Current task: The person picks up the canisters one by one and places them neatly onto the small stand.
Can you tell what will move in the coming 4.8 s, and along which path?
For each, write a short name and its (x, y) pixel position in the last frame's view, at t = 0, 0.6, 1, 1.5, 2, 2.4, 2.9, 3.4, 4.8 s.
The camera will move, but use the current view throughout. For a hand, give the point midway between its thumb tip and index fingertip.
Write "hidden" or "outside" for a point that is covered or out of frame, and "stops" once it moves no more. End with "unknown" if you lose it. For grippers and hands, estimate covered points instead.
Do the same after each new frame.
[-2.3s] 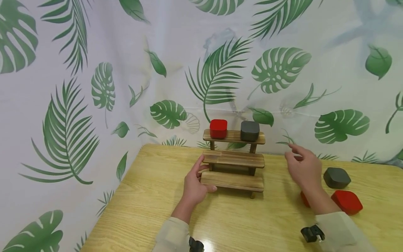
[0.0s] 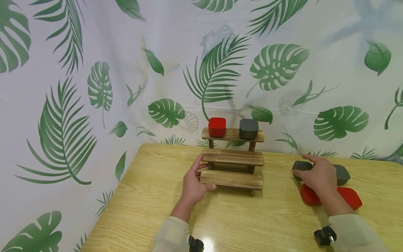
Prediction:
dark gray canister: (303, 169) (303, 169) (304, 168) (303, 168) (302, 167) (302, 168) (302, 168) (300, 167) (290, 163)
right hand: (296, 160) (295, 164) (295, 165) (295, 165) (295, 163) (294, 163) (294, 163) (291, 160) (285, 155)

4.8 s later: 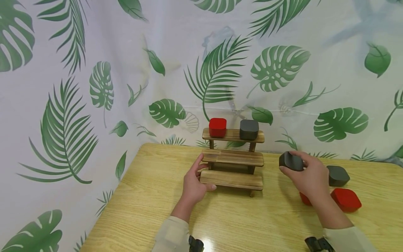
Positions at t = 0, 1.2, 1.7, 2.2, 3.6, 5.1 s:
dark gray canister: (291, 162) (279, 158) (273, 159) (268, 157) (253, 157) (237, 155)
right hand: (285, 156) (273, 152) (268, 153) (264, 153) (251, 152) (235, 151)

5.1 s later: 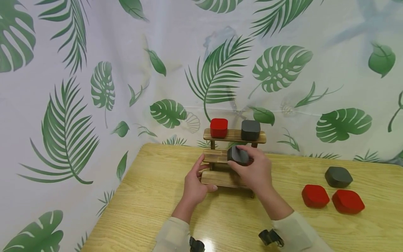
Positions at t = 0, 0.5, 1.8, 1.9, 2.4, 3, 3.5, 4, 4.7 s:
dark gray canister: (238, 156) (233, 154) (221, 152) stops
right hand: (236, 152) (232, 150) (219, 148) (219, 148) (217, 149) (217, 149) (224, 151) (230, 153) (241, 154)

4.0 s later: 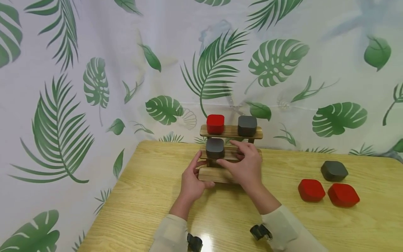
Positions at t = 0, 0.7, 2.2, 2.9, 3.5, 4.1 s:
right hand: (227, 149) (238, 150) (255, 152) (267, 155) (281, 161) (291, 166)

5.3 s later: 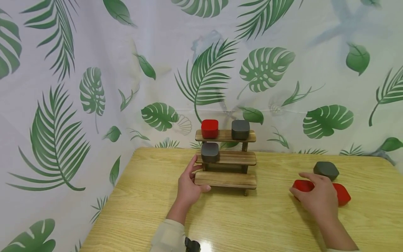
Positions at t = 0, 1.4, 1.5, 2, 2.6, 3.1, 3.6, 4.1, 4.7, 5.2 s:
red canister: (304, 188) (299, 187) (298, 186) (296, 183) (289, 177) (283, 171) (277, 167) (272, 162) (265, 159) (260, 156)
right hand: (294, 177) (291, 181) (290, 181) (289, 178) (283, 171) (278, 166) (273, 161) (267, 157) (262, 154) (256, 152)

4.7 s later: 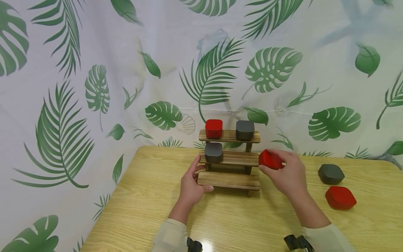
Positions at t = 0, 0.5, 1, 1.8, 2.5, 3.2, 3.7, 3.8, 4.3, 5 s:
red canister: (271, 160) (265, 158) (258, 156) (249, 154) (246, 153) stops
right hand: (266, 156) (260, 153) (255, 151) (245, 151) (243, 151) (242, 151) (248, 148) (250, 148) (259, 148) (269, 152)

